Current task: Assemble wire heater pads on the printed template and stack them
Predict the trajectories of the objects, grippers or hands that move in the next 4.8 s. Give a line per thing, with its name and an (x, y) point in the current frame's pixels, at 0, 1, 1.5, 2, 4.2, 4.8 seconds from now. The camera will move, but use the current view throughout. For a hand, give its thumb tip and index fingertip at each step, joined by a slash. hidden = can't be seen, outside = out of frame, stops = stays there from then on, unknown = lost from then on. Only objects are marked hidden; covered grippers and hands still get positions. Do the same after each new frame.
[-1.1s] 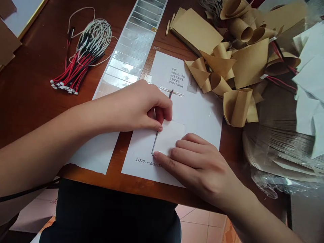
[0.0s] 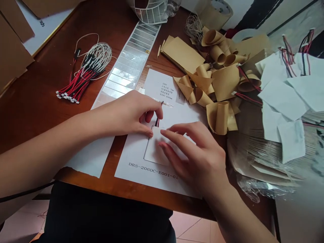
white heater pad with red and black wires: (159, 145) (153, 149) (158, 148) (158, 144) (160, 142) (158, 145)
left hand: (149, 133)/(158, 123) (152, 134)/(159, 120) (150, 141)/(162, 126) (162, 151)/(163, 132) (167, 177)/(160, 175) (162, 119)/(165, 110)
right hand: (164, 139)/(160, 134) (154, 135)/(150, 129) (159, 141)/(165, 133) (161, 142)/(176, 132) (170, 129)/(189, 132) (179, 121)/(182, 124)

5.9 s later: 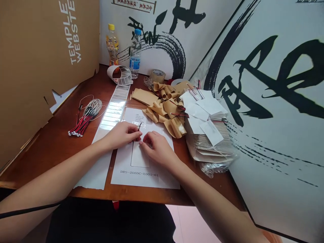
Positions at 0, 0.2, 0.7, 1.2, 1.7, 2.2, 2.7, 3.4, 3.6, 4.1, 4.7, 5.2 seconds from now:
white heater pad with red and black wires: (140, 155) (140, 154) (141, 155) (141, 155) (141, 155) (142, 155) (141, 157) (141, 156) (142, 155) (142, 154) (144, 148) (143, 136)
left hand: (144, 134)/(138, 141) (146, 136)/(140, 140) (145, 133)/(140, 139) (142, 152)/(143, 140) (143, 151)/(138, 145) (139, 157)/(139, 147) (139, 156)/(138, 148) (146, 150)/(138, 150) (146, 147)/(137, 150) (148, 151)/(135, 151) (147, 152)/(144, 147) (146, 141)/(143, 137)
right hand: (141, 142)/(145, 145) (138, 145)/(144, 145) (138, 146)/(143, 146) (140, 144)/(144, 146) (140, 143)/(144, 146) (141, 144)/(146, 147) (142, 148)/(147, 151) (143, 147)/(147, 148) (143, 148)/(147, 143) (140, 151)/(147, 153) (144, 141)/(148, 143) (146, 141)/(145, 138)

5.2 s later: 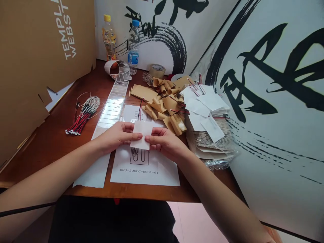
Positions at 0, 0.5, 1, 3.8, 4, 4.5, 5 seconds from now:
white heater pad with red and black wires: (142, 134) (139, 131) (138, 130) (180, 89) (162, 122) (128, 118) (141, 122)
white heater pad with red and black wires: (213, 129) (213, 129) (212, 131) (207, 73) (192, 117) (163, 124) (153, 117)
left hand: (145, 140)/(142, 134) (142, 130)/(137, 133) (143, 130)/(136, 133) (178, 93)/(177, 93) (167, 124)/(164, 124) (138, 117)/(131, 116) (143, 119)/(144, 119)
right hand: (144, 139)/(144, 136) (196, 121)/(196, 118) (208, 131)/(205, 129) (204, 114)/(212, 104) (176, 127)/(174, 125) (156, 132)/(156, 130) (161, 138)/(161, 129)

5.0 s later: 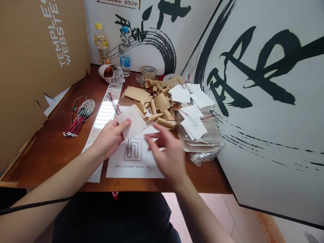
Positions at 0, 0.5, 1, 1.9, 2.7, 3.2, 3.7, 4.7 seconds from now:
white heater pad with red and black wires: (131, 122) (139, 125) (147, 128) (145, 131) (142, 130) (140, 130) (141, 126) (197, 80)
white heater pad with red and black wires: (194, 128) (194, 124) (162, 131) (147, 143) hidden hidden hidden hidden
white heater pad with red and black wires: (191, 112) (191, 112) (191, 112) (191, 112) (158, 129) (165, 123) hidden hidden
left hand: (132, 118)/(134, 118) (142, 123)/(141, 119) (155, 122)/(152, 124) (147, 126)/(150, 127) unknown
right hand: (148, 135)/(149, 127) (190, 129)/(188, 124) (168, 123)/(166, 128) (204, 128)/(201, 123) (161, 131)/(160, 125) (164, 128)/(163, 123) (136, 136)/(135, 128) (200, 80)/(201, 78)

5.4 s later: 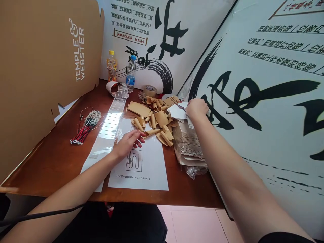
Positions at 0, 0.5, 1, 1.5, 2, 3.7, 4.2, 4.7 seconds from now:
bunch of white wired heater pads: hidden hidden hidden hidden hidden hidden (186, 104) (194, 89)
left hand: (143, 131)/(145, 137) (145, 132)/(145, 140) (146, 132)/(146, 139) (151, 130)/(150, 137) (166, 118)/(167, 123) (178, 108)/(175, 106) (176, 112)/(176, 107) (179, 104)/(175, 98)
right hand: (187, 104)/(188, 105) (184, 105)/(192, 105) (179, 107)/(187, 104) (184, 110)/(187, 108) (188, 106)/(189, 105) (185, 108)/(187, 106) (186, 107)/(187, 106) (194, 95)/(194, 96)

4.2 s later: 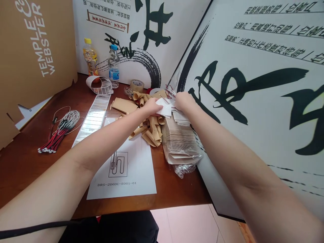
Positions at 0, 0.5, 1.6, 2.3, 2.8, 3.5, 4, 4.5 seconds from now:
white heater pad with red and black wires: (164, 107) (166, 109) (151, 127) (138, 134) (130, 126) (134, 124) (131, 125) (121, 126)
bunch of white wired heater pads: (173, 100) (180, 84) hidden (160, 102) (158, 111) (144, 116) (142, 120) (131, 128)
left hand: (162, 109)/(162, 103) (165, 100)/(161, 94) (156, 132)/(153, 128) (145, 142)/(142, 139) (133, 131)/(134, 122) (138, 130)/(135, 118) (135, 130)/(132, 118) (125, 118)/(123, 116)
right hand: (173, 103)/(175, 101) (180, 90)/(180, 91) unknown

